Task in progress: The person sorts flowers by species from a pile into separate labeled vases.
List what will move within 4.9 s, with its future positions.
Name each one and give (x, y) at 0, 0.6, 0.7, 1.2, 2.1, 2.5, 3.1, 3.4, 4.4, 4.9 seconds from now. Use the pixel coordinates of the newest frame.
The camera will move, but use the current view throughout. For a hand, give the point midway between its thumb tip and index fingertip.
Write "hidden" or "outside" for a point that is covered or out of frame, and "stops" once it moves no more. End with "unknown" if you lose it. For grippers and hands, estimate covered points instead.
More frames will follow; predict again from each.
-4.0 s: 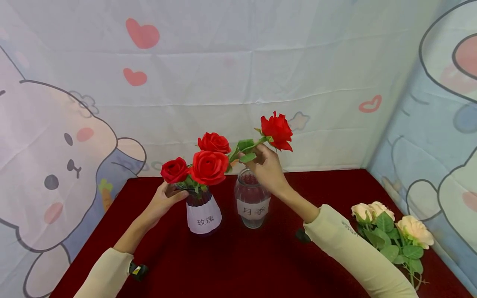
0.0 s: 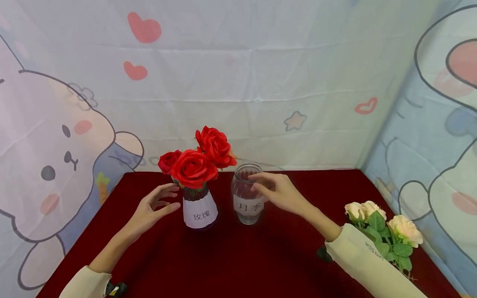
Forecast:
small peach rose: (356, 213) (356, 213) (356, 213) (356, 213) (356, 213) (356, 213) (356, 213) (352, 212) (331, 191) (338, 149)
left hand: (180, 191) (205, 201) (210, 200) (235, 182) (241, 175) stops
right hand: (249, 181) (267, 179) (270, 179) (273, 177) (307, 181) (343, 200) unknown

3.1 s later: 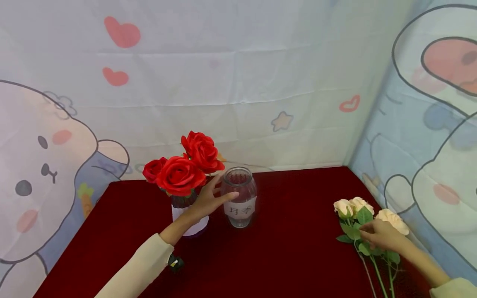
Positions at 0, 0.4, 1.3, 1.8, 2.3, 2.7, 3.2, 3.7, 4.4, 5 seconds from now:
small peach rose: (344, 210) (341, 210) (320, 190) (325, 148) (357, 122) (368, 130) (338, 125) (290, 134) (254, 158) (248, 164)

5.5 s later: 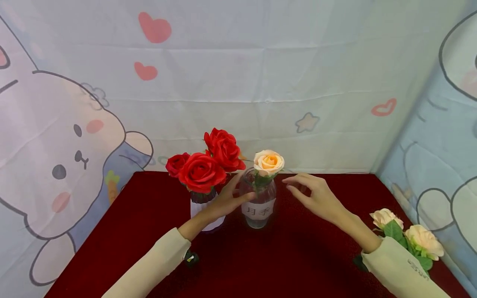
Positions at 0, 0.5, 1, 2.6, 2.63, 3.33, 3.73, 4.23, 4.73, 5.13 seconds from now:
pale yellow-peach rose: (386, 220) (386, 220) (386, 220) (390, 220) (390, 221) (362, 204) (367, 173) (361, 147) (388, 136) (424, 145)
right hand: (282, 185) (330, 196) (374, 223) unknown

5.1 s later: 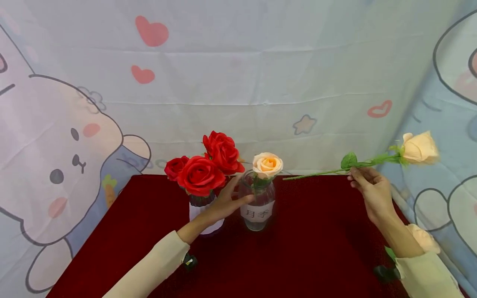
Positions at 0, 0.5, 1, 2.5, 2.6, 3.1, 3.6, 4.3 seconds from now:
pale yellow-peach rose: (417, 149) (423, 149) (392, 129) (283, 158) (281, 155) (277, 160) (279, 163) (280, 159)
right hand: (342, 168) (342, 160) (321, 160) (264, 181) (266, 179) (265, 170) (267, 175) (322, 197)

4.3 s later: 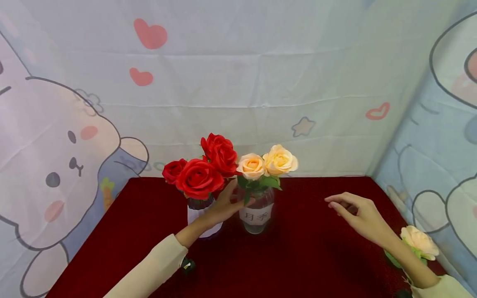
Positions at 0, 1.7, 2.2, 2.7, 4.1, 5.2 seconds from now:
large peach rose: (419, 243) (416, 241) (411, 236) (407, 232) (414, 142) (383, 118)
right hand: (321, 200) (398, 265) unknown

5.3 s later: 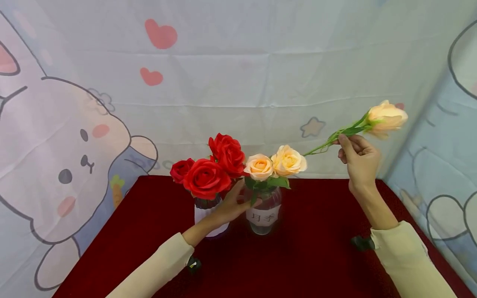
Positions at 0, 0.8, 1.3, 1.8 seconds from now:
large peach rose: (384, 120) (310, 141) (287, 148) hidden
right hand: (331, 139) (284, 167) (274, 171) unknown

